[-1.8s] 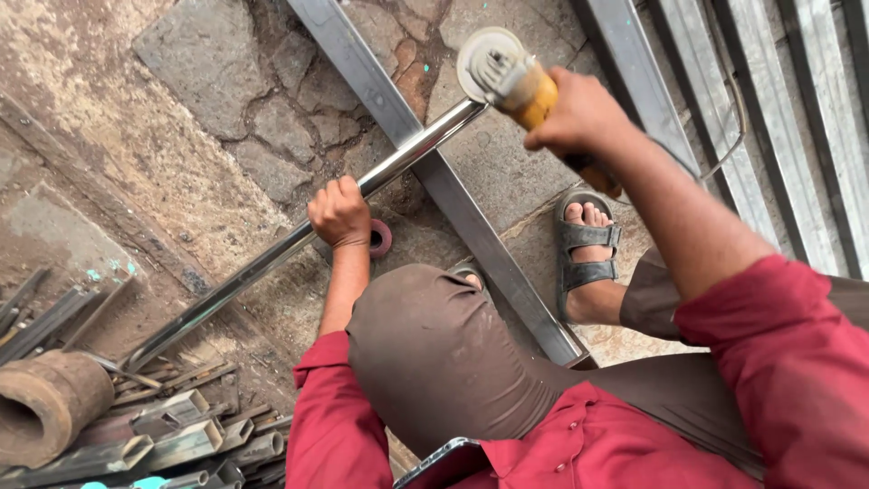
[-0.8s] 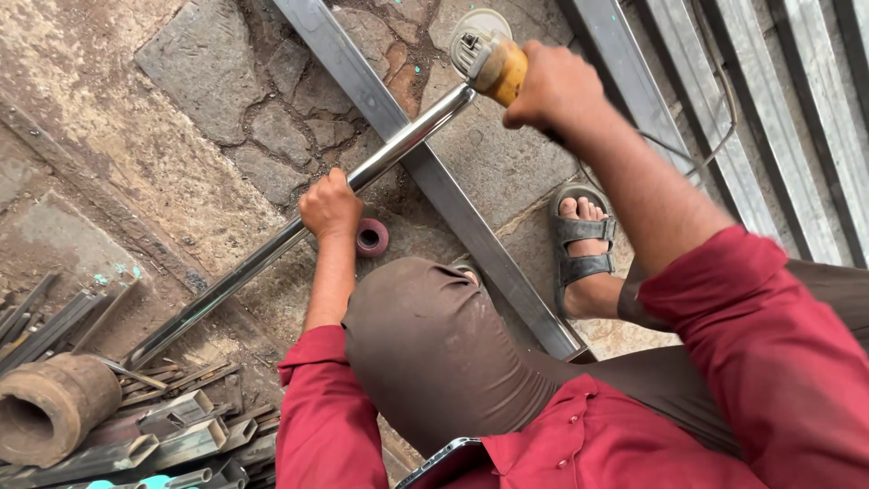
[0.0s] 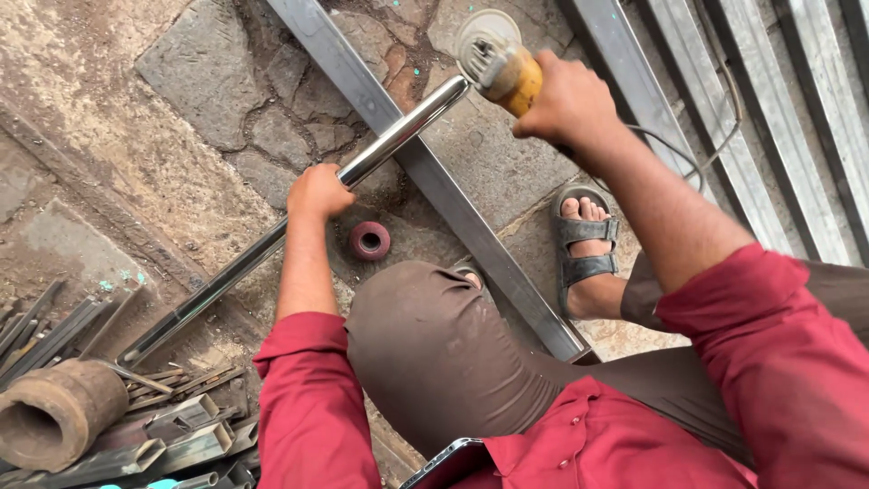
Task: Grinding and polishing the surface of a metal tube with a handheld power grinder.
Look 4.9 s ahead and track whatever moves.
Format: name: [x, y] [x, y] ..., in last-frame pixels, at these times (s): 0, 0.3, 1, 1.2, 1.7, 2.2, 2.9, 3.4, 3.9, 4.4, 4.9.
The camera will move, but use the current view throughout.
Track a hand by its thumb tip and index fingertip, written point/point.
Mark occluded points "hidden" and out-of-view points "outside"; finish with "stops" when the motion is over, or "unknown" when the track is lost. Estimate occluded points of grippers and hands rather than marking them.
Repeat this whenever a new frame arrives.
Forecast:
yellow angle grinder: [513, 82] [522, 106] [500, 109] [498, 93] [493, 104] [509, 91] [505, 99] [500, 84] [500, 89] [523, 119] [507, 98]
left hand: [343, 193]/[336, 180] [352, 200]/[343, 196] [353, 197]/[343, 189] [355, 197]/[345, 185] [355, 198]/[345, 184] [355, 197]/[344, 185] [355, 197]/[346, 191] [359, 200]/[348, 187] [358, 192]/[346, 179] [357, 203]/[348, 200] [359, 199]/[350, 196]
right hand: [520, 133]/[541, 74] [521, 147]/[541, 90] [495, 146]/[514, 94] [489, 140]/[511, 88] [489, 140]/[510, 93] [495, 131]/[519, 87] [496, 137]/[519, 86] [494, 126]/[515, 74] [499, 129]/[513, 77] [512, 152]/[537, 98] [493, 139]/[513, 93]

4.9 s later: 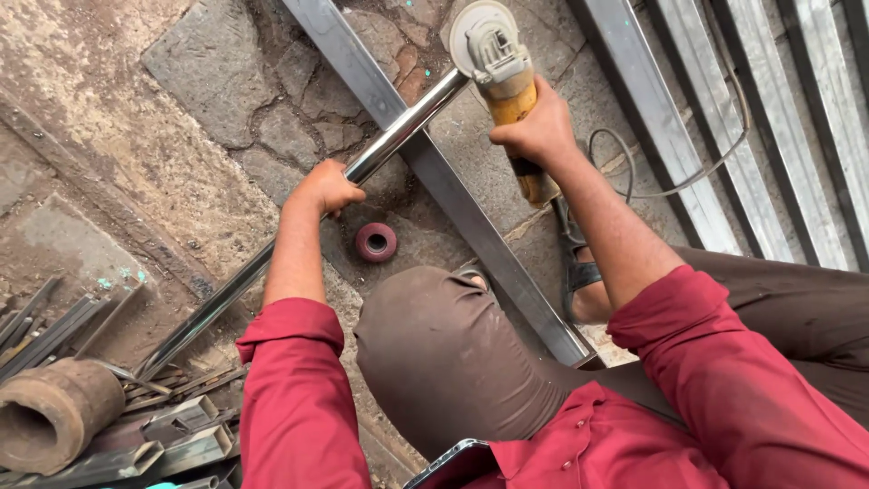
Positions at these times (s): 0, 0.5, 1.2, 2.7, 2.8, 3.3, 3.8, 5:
yellow angle grinder: [509, 95] [494, 126] [514, 89] [569, 96] [569, 104] [550, 109] [557, 91] [532, 94]
shiny round steel tube: [363, 166] [361, 167] [369, 171] [369, 170] [374, 174] [368, 171] [367, 172] [375, 179]
left hand: [361, 197]/[351, 193] [360, 191]/[353, 183] [361, 195]/[346, 184] [364, 187]/[341, 165] [372, 186]/[336, 157] [361, 200]/[351, 188] [360, 200]/[351, 186] [343, 181]/[348, 189]
right hand: [495, 135]/[515, 90] [486, 158]/[507, 101] [506, 131]/[533, 79] [552, 135]/[581, 87] [550, 139]/[580, 90] [537, 146]/[565, 96] [537, 130]/[569, 85] [524, 133]/[554, 87]

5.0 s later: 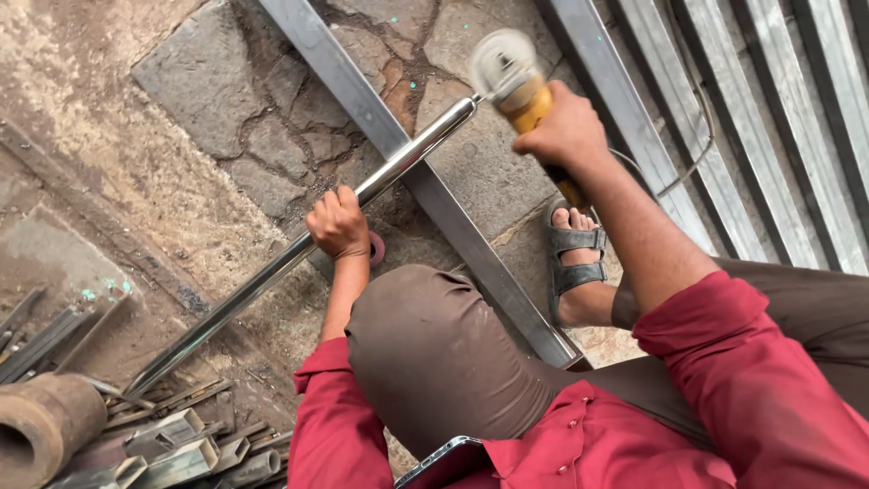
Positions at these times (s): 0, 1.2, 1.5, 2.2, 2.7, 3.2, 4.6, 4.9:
yellow angle grinder: [527, 105] [551, 89] [550, 93] [542, 87] [565, 114] [558, 120] [531, 149] [537, 159]
left hand: [340, 189]/[344, 197] [340, 193]/[342, 191] [341, 191]/[345, 196] [339, 191]/[342, 192] [367, 222]/[348, 201] [361, 219]/[354, 208] stops
right hand: [519, 143]/[547, 99] [535, 130]/[564, 90] [537, 134]/[565, 89] [528, 131]/[562, 86] [550, 155]/[578, 115] [539, 161]/[572, 122] [525, 188]/[547, 135] [522, 196]/[549, 146]

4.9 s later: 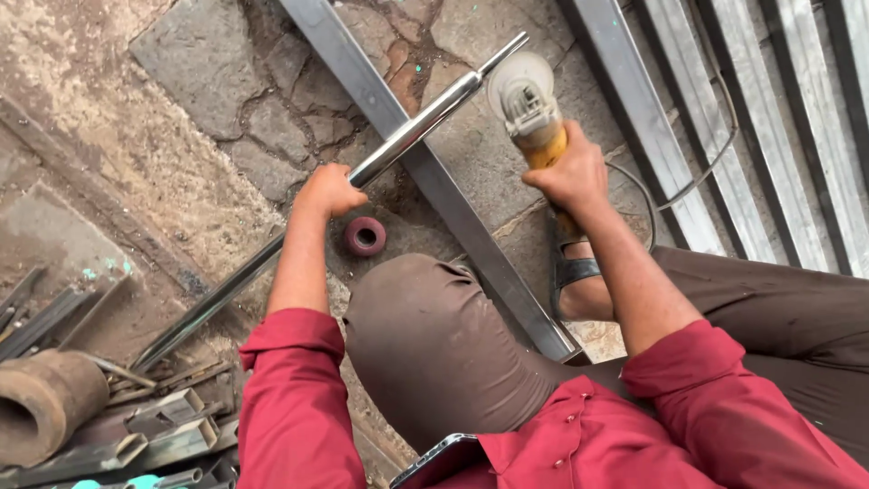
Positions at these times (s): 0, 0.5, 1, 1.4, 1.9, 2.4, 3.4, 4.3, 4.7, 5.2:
yellow angle grinder: [540, 140] [530, 106] [551, 81] [542, 91] [534, 104] [551, 107] [628, 107] [566, 118] [537, 117] [529, 99]
shiny round steel tube: [367, 170] [373, 176] [378, 178] [377, 178] [379, 181] [385, 178] [375, 168] stops
left hand: [359, 200]/[351, 187] [358, 199]/[350, 190] [346, 180]/[351, 190] [346, 182]/[348, 179] [349, 186]/[350, 180] [350, 187]/[352, 183] [363, 185]/[348, 178] [365, 194]/[352, 184] stops
right hand: [524, 178]/[554, 128] [519, 143]/[547, 93] [547, 131]/[577, 79] [541, 137]/[569, 91] [534, 146]/[559, 101] [544, 152]/[570, 106] [598, 132]/[635, 100] [544, 149]/[580, 103] [524, 148]/[547, 100] [519, 138]/[544, 90]

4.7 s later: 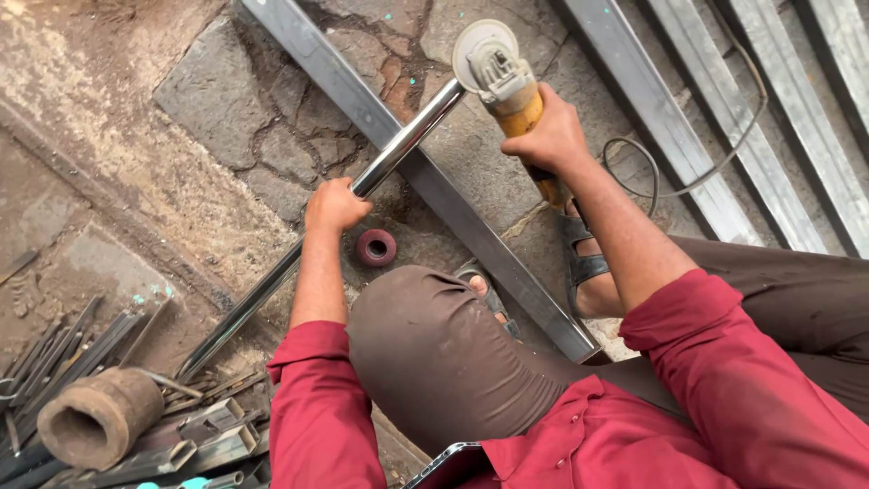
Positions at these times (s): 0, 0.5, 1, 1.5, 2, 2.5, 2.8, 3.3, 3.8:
yellow angle grinder: [517, 109] [505, 92] [500, 85] [490, 82] [492, 88] [500, 94] [492, 82] [490, 74] [493, 75]
right hand: [506, 142]/[527, 90] [499, 132]/[521, 81] [495, 131]/[514, 84] [494, 131]/[509, 76] [495, 132]/[506, 77] [501, 135]/[514, 77] [496, 131]/[508, 75] [496, 123]/[505, 69] [500, 123]/[511, 71]

